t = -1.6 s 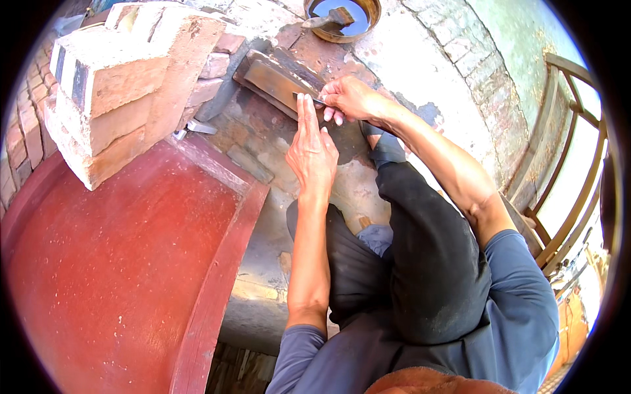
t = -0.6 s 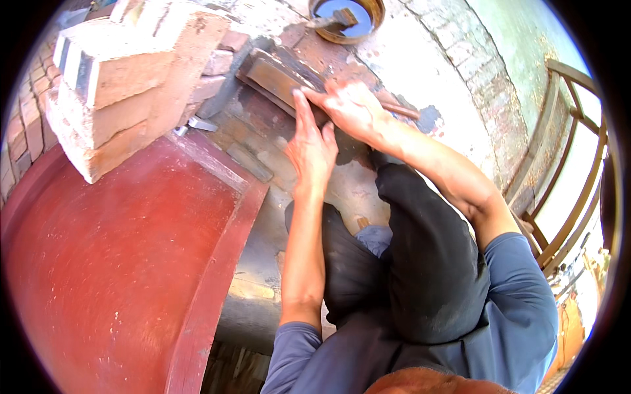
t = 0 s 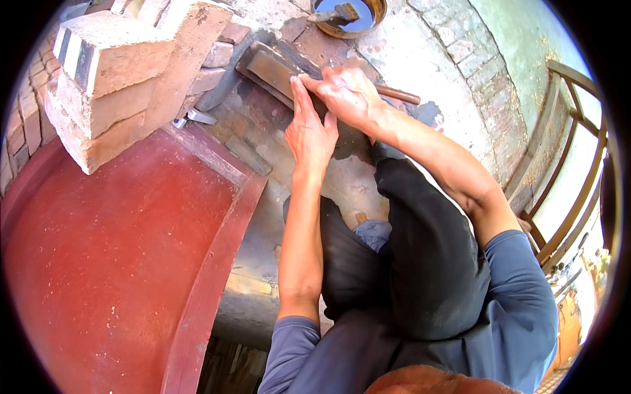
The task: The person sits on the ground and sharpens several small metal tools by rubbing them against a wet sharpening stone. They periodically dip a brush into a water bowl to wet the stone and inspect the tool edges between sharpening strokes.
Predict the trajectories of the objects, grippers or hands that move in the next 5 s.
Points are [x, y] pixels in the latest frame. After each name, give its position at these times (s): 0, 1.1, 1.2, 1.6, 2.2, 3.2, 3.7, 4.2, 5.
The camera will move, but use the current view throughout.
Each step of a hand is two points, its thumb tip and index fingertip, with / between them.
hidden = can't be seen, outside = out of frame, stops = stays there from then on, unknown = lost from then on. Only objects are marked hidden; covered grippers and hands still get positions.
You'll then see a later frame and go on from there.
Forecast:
dark wooden-handled chisel: [361, 88] [370, 101] [367, 101] [358, 89] [363, 100] [318, 93] [300, 92] [293, 82] [317, 100]
left hand: [337, 116]/[295, 81] [339, 120]/[300, 87] [339, 120]/[300, 86] [333, 114]/[293, 81] [335, 119]/[297, 86] [307, 118]/[278, 88] [289, 108]/[265, 83] [286, 103]/[266, 81] [302, 115]/[283, 92]
right hand: [323, 96]/[310, 80] [327, 101]/[316, 88] [329, 101]/[317, 88] [320, 95]/[302, 77] [325, 99]/[317, 87] [292, 117]/[294, 113] [269, 96]/[276, 92] [273, 95]/[279, 91] [285, 100]/[291, 99]

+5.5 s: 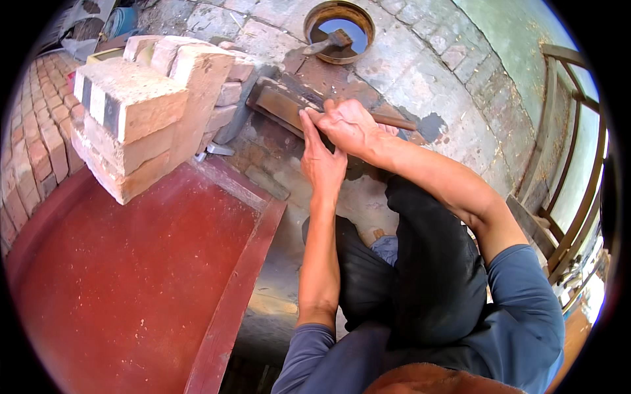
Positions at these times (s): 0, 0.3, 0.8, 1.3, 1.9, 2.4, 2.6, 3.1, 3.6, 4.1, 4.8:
dark wooden-handled chisel: [363, 117] [359, 114] [375, 131] [361, 114] [358, 113] [373, 134] [359, 112] [367, 114] [358, 103] [352, 93] [351, 93]
left hand: [345, 139]/[303, 112] [341, 139]/[301, 112] [348, 150]/[309, 121] [342, 142]/[301, 112] [340, 142]/[299, 113] [346, 151]/[307, 120] [328, 133]/[290, 109] [335, 150]/[314, 121] [335, 145]/[309, 115] [337, 139]/[302, 110] [348, 140]/[301, 111]
right hand: [327, 126]/[312, 111] [326, 125]/[318, 112] [333, 130]/[325, 119] [324, 122]/[317, 111] [325, 126]/[308, 110] [331, 132]/[324, 119] [320, 114]/[311, 101] [331, 110]/[340, 120] [330, 109]/[326, 106] [330, 113]/[308, 106] [328, 115]/[307, 105]

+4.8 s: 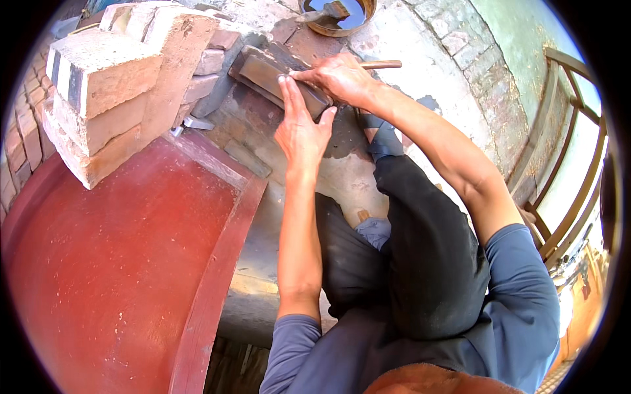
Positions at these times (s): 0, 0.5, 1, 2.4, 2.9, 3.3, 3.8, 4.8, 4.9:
dark wooden-handled chisel: [345, 68] [361, 91] [351, 74] [343, 100] [350, 97] [361, 100] [355, 88] [366, 98] [360, 94]
left hand: [338, 116]/[290, 83] [349, 129]/[301, 93] [344, 118]/[291, 85] [329, 125]/[297, 92] [330, 125]/[298, 86] [331, 124]/[298, 89] [329, 118]/[287, 81] [338, 121]/[292, 88] [338, 121]/[292, 88]
right hand: [319, 89]/[297, 78] [332, 97]/[310, 87] [320, 93]/[302, 84] [323, 93]/[313, 91] [328, 94]/[322, 82] [336, 102]/[313, 87] [321, 96]/[302, 81] [320, 99]/[308, 85] [320, 98]/[309, 85]

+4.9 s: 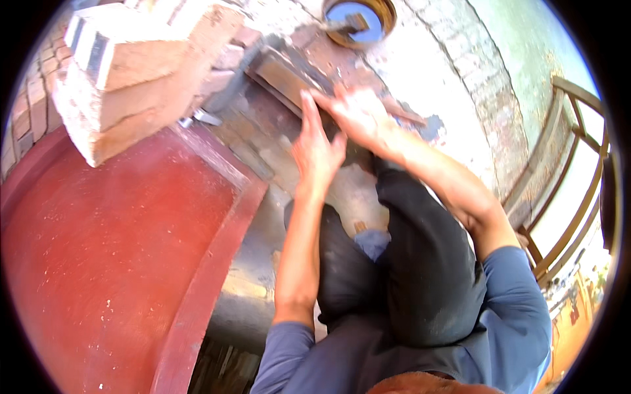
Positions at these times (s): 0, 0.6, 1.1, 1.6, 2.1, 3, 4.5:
dark wooden-handled chisel: [369, 106] [370, 112] [363, 101] [469, 129] hidden [356, 380] [346, 350]
left hand: [344, 131]/[303, 94] [345, 139]/[304, 99] [339, 120]/[297, 86] [314, 166]/[289, 134] [354, 321]/[348, 308] [363, 320]/[354, 316] [342, 307]/[336, 299]
right hand: [330, 106]/[320, 93] [334, 112]/[318, 96] [319, 102]/[313, 91] [420, 94]/[407, 65] [551, 308]/[541, 296] [359, 384]/[352, 379] [377, 389]/outside

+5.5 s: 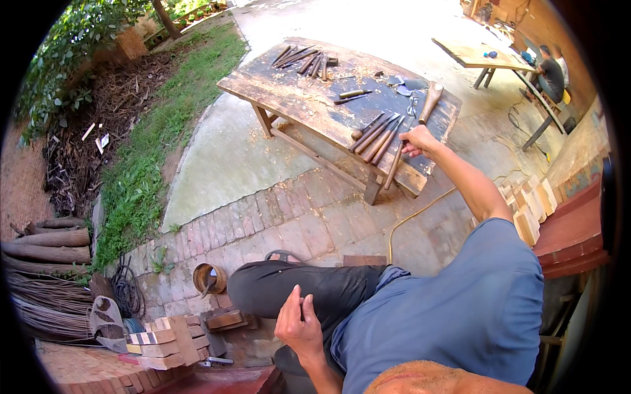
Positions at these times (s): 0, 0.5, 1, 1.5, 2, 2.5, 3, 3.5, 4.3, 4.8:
light wooden-handled chisel: [324, 67] [324, 67] [324, 67] [323, 67] [321, 80] [249, 175] [261, 304] [285, 345] [247, 249] [257, 274]
left hand: [306, 296]/[296, 288] [294, 251]/[288, 241] [296, 194]/[293, 187] [294, 196]/[291, 191] [291, 195]/[288, 190] [254, 196]/[250, 190] [241, 304]/[248, 286] [267, 342]/[267, 322] [295, 375]/[292, 371] [281, 359]/[270, 358]
right hand: [398, 134]/[402, 141] [407, 139]/[413, 149] [335, 92]/[337, 94] [316, 82]/[318, 83] [317, 87]/[320, 88] [295, 201]/[285, 205] [311, 307]/[313, 313] [316, 345]/[324, 348] [258, 255]/[246, 249] [250, 282]/[247, 278]

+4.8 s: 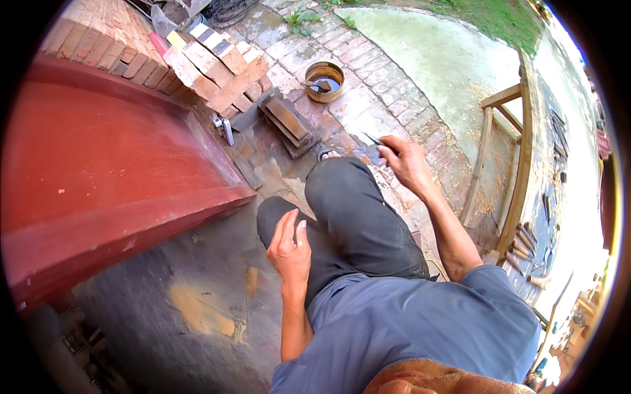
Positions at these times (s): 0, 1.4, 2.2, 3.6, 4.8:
light wooden-handled chisel: [396, 158] [326, 131] [324, 129] [323, 133] [316, 126]
left hand: [300, 223]/[295, 210] [312, 146]/[306, 138] [312, 145]/[307, 135] [305, 153]/[303, 151] [295, 146]/[299, 140]
right hand: [380, 148]/[379, 142] [322, 142]/[309, 129] [323, 144]/[307, 130] [311, 146]/[300, 137] [300, 136]/[291, 124]

